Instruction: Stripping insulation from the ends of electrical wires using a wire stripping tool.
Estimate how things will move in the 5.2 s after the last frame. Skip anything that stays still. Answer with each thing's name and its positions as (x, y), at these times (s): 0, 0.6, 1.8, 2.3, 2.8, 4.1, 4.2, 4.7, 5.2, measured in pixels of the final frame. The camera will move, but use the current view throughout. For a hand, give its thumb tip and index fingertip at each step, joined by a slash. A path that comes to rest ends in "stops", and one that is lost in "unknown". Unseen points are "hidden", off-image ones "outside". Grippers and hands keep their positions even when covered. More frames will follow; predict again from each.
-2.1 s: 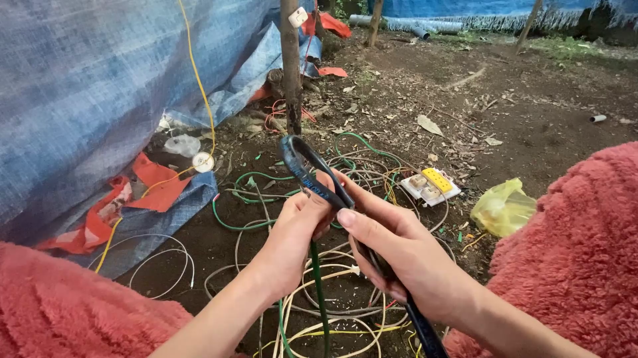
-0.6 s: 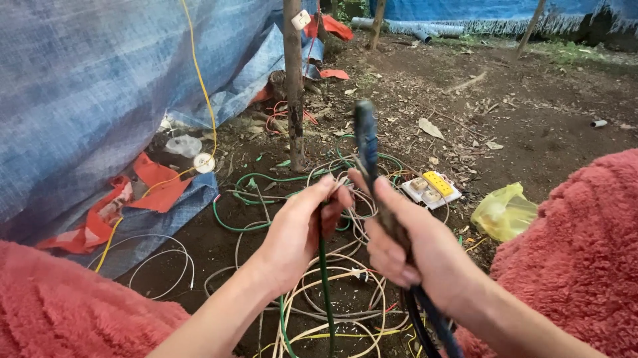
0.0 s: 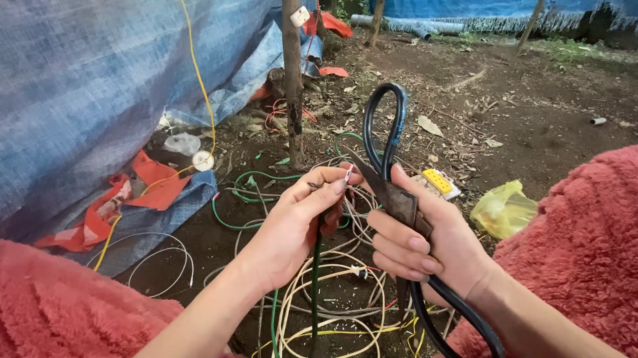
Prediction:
black-handled metal scissors: (399, 207) (384, 240) (374, 237) (370, 236) stops
green electrical cable: (315, 278) (297, 279) (297, 276) (299, 280) (301, 285) stops
left hand: (338, 185)/(354, 179) (329, 190)/(341, 194) (327, 196)/(341, 192) (325, 183)/(335, 205) (330, 189)/(333, 209) (328, 181)/(336, 205) (329, 182)/(337, 205) (331, 186)/(335, 208) (333, 187)/(337, 207)
right hand: (404, 166)/(356, 175) (364, 205)/(343, 169) (355, 219)/(350, 170) (349, 222)/(345, 173) (347, 223)/(339, 179) (346, 219)/(345, 175) (347, 220)/(343, 175) (345, 222)/(343, 174) (347, 221)/(345, 191)

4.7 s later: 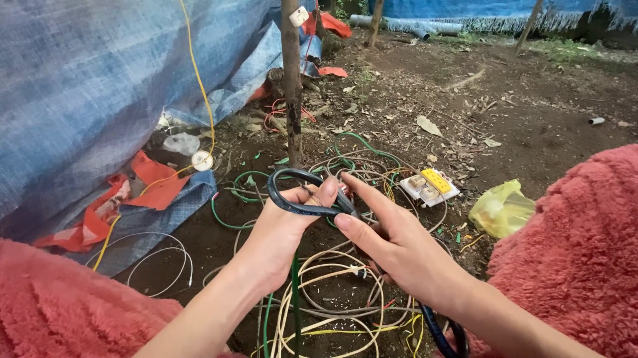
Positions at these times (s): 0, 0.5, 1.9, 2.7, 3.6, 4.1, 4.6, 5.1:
green electrical cable: (296, 283) (300, 285) (301, 287) (317, 288) (310, 292) (303, 301) stops
left hand: (329, 186)/(333, 208) (331, 188)/(335, 208) (329, 187)/(343, 205) (333, 193)/(351, 204) (338, 195)/(358, 196) (340, 196)/(355, 198) (339, 190)/(351, 206) (339, 194)/(350, 200)
right hand: (343, 222)/(342, 175) (346, 221)/(344, 192) (346, 221)/(335, 182) (354, 211)/(332, 186) stops

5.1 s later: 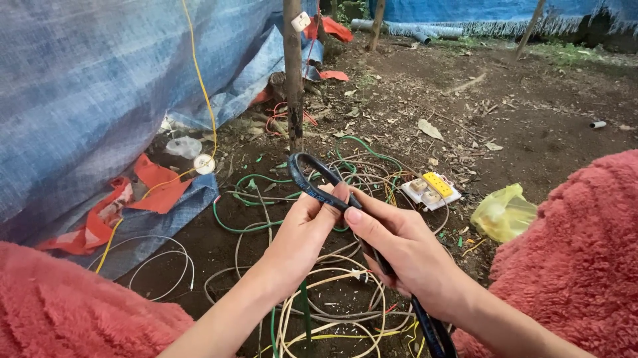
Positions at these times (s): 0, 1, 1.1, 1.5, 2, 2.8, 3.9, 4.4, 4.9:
green electrical cable: (305, 298) (308, 297) (309, 297) (310, 296) (313, 295) (316, 293) (319, 289) stops

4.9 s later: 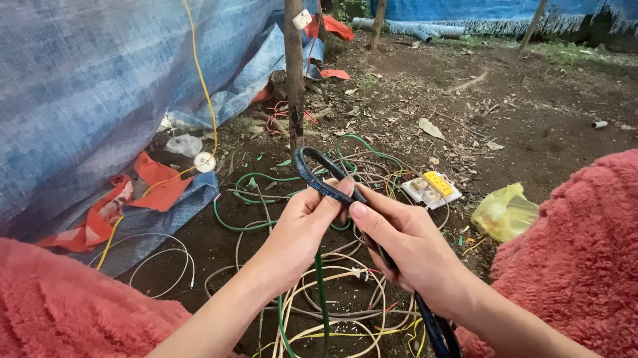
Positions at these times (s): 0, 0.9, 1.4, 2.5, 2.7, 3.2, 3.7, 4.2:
black-handled metal scissors: (377, 247) (402, 207) (392, 228) (376, 243) (373, 242) (371, 243) stops
green electrical cable: (321, 284) (293, 287) (291, 288) (306, 281) (300, 281) (298, 284) (309, 283) (311, 283)
left hand: (342, 188)/(354, 207) (344, 193)/(347, 208) (341, 195)/(352, 200) (320, 179)/(348, 197) (329, 190)/(332, 222) (336, 197)/(337, 217) (337, 197)/(342, 212) (336, 199)/(346, 204)
right hand: (360, 210)/(338, 190) (404, 170)/(345, 169) (381, 182)/(338, 172) (357, 213)/(346, 188) (351, 223)/(343, 193) (348, 226)/(333, 200) (351, 221)/(339, 186) (355, 217)/(344, 179)

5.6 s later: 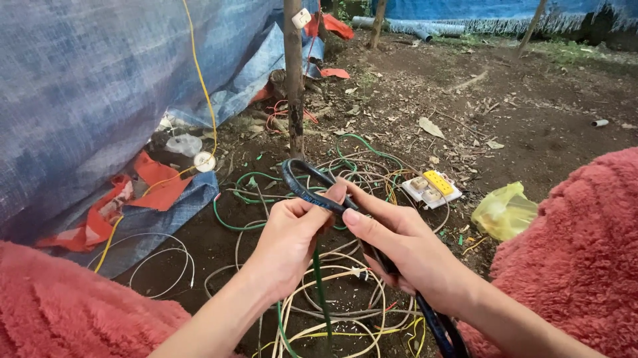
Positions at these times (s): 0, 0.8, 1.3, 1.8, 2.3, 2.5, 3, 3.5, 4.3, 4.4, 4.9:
left hand: (334, 193)/(335, 216) (335, 187)/(348, 199) (336, 188)/(364, 201) (335, 194)/(349, 206) (341, 193)/(360, 201) (340, 192)/(353, 205) (341, 193)/(351, 207) (341, 194)/(350, 212) (340, 196)/(354, 210) (339, 199)/(342, 223) (339, 195)/(342, 219)
right hand: (353, 216)/(337, 183) (355, 221)/(357, 172) (352, 223)/(357, 174) (354, 220)/(346, 193) (354, 219)/(354, 176) (355, 219)/(349, 192) (354, 219)/(347, 198) (355, 221)/(345, 190) (355, 220)/(341, 192) (355, 220)/(345, 183) (357, 217)/(338, 189)

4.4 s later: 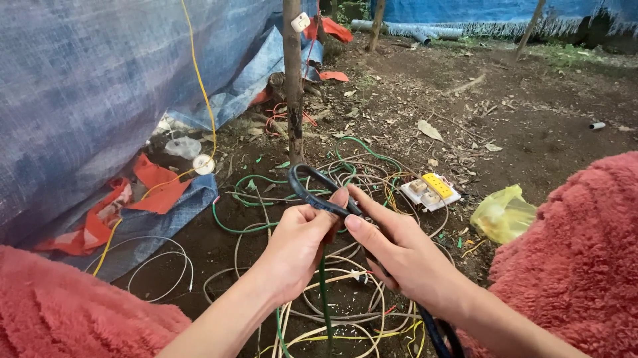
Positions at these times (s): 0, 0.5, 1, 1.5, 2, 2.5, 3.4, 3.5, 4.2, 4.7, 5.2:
black-handled metal scissors: (373, 251) (373, 250) (374, 250) (372, 251) (377, 249) (391, 238) (401, 207) (403, 206) (405, 204) stops
green electrical cable: (323, 286) (326, 285) (328, 285) (330, 287) (333, 285) (327, 279) (318, 265) (319, 265) (317, 271) (322, 271) (326, 266)
left hand: (339, 203)/(341, 226) (338, 199)/(342, 223) (338, 199)/(333, 224) (336, 197)/(337, 220) (340, 194)/(340, 219) (338, 182)/(356, 200) (319, 179)/(329, 186) (322, 184)/(333, 186) (339, 205)/(333, 172) (343, 201)/(332, 155) (327, 191)/(332, 188)
right hand: (355, 224)/(344, 187) (357, 221)/(337, 192) (357, 221)/(335, 194) (355, 220)/(338, 188) (358, 215)/(339, 180) (371, 193)/(347, 170) (401, 172)/(347, 166) (403, 171)/(352, 167) (407, 173)/(360, 169) stops

